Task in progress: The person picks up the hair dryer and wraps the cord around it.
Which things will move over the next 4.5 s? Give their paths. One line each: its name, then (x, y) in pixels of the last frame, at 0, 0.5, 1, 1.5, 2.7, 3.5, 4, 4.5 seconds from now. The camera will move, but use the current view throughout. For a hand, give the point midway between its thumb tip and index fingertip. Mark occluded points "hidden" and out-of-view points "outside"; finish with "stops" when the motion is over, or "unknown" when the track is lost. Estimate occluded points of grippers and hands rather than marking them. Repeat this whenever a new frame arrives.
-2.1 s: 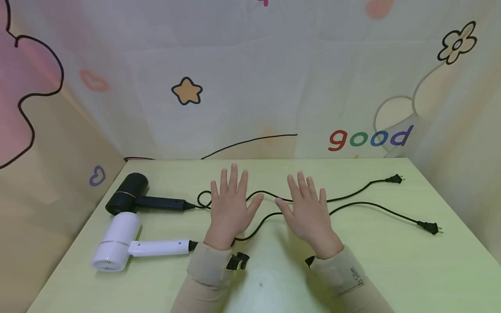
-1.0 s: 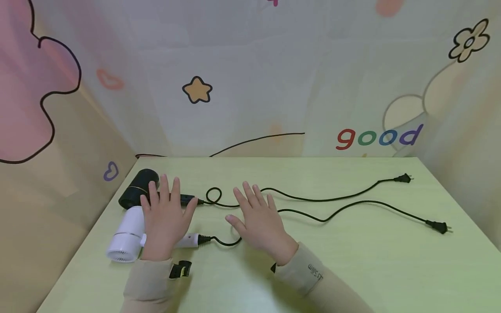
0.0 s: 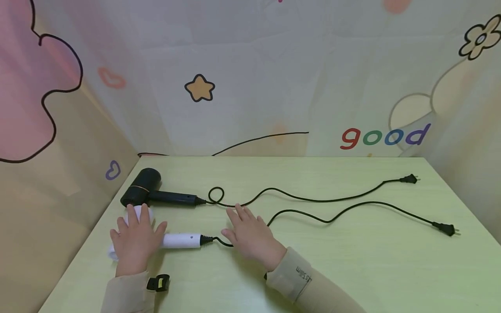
white hair dryer with black cord: (165, 241) (155, 242) (156, 244) (181, 226) (270, 175) (270, 179) (272, 199) (265, 199)
left hand: (164, 210) (151, 213) (150, 221) (172, 203) (244, 169) (251, 171) (260, 182) (247, 181)
right hand: (230, 215) (238, 219) (249, 224) (265, 206) (279, 208) (275, 213) (291, 202) (298, 185)

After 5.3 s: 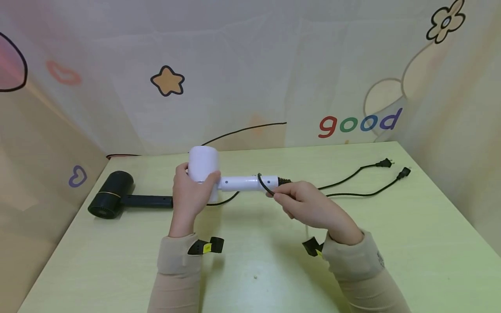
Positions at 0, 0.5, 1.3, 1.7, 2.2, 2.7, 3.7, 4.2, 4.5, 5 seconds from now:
white hair dryer with black cord: (225, 183) (218, 176) (220, 176) (223, 190) (222, 198) (224, 201) (231, 190) (229, 181) (226, 178) (223, 176)
left hand: (209, 167) (200, 163) (207, 163) (216, 169) (219, 174) (221, 176) (217, 167) (212, 163) (209, 162) (206, 161)
right hand: (274, 199) (270, 219) (265, 217) (276, 210) (281, 198) (283, 188) (279, 194) (275, 201) (268, 202) (260, 199)

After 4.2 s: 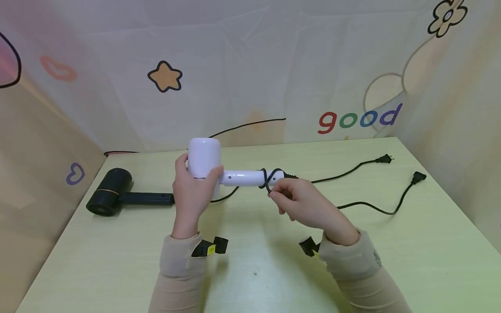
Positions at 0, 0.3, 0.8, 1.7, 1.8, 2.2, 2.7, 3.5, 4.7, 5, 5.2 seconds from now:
white hair dryer with black cord: (228, 178) (225, 175) (222, 173) (227, 177) (228, 179) (231, 191) (236, 203) (243, 200) (227, 175) stops
left hand: (210, 160) (208, 159) (204, 158) (211, 160) (213, 161) (221, 166) (231, 174) (234, 172) (208, 160) stops
right hand: (274, 198) (267, 200) (259, 196) (274, 183) (278, 184) (286, 192) (290, 192) (281, 192) (269, 198) (266, 199) (263, 198)

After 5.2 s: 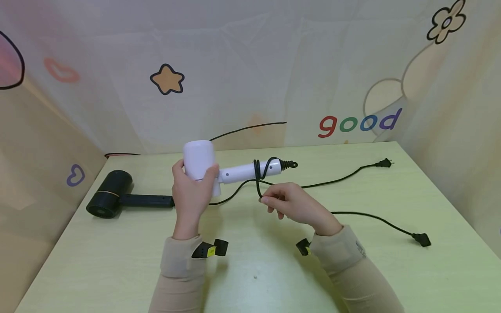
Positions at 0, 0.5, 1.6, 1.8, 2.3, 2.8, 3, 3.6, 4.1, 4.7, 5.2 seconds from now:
white hair dryer with black cord: (225, 176) (217, 173) (224, 180) (226, 180) (230, 192) (230, 199) (234, 204) (238, 204) (238, 198) (236, 185) (225, 177)
left hand: (206, 161) (198, 161) (210, 166) (211, 167) (220, 171) (225, 175) (229, 176) (232, 176) (229, 171) (220, 164) (207, 162)
right hand: (264, 201) (266, 201) (286, 188) (288, 184) (291, 176) (292, 174) (291, 175) (288, 177) (285, 182) (278, 189) (269, 199)

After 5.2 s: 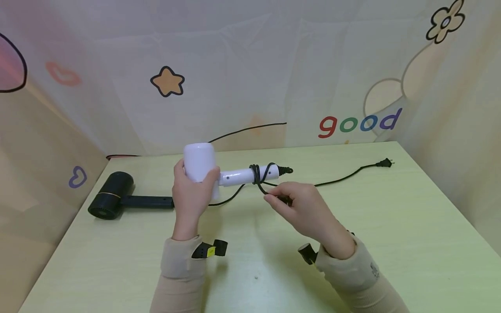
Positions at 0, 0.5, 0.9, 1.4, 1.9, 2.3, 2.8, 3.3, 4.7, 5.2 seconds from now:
white hair dryer with black cord: (225, 178) (213, 174) (210, 173) (213, 172) (213, 171) (217, 171) (222, 179) (226, 198) (240, 204) (239, 191)
left hand: (207, 163) (194, 161) (193, 161) (195, 161) (196, 162) (200, 162) (210, 164) (221, 173) (230, 175) (224, 166)
right hand: (268, 199) (260, 207) (262, 206) (261, 207) (268, 203) (279, 199) (287, 193) (288, 185) (284, 181) (282, 187)

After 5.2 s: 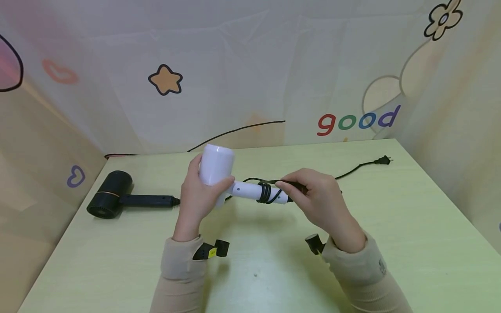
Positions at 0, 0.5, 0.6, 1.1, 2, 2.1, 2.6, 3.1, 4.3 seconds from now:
white hair dryer with black cord: (238, 189) (227, 174) (223, 172) (213, 168) (207, 166) (207, 166) (214, 166) (219, 172) (231, 203)
left hand: (222, 164) (209, 158) (206, 157) (192, 156) (187, 156) (187, 156) (194, 157) (204, 163) (228, 179)
right hand: (280, 184) (270, 192) (267, 195) (265, 208) (261, 205) (260, 204) (265, 200) (274, 199) (280, 183)

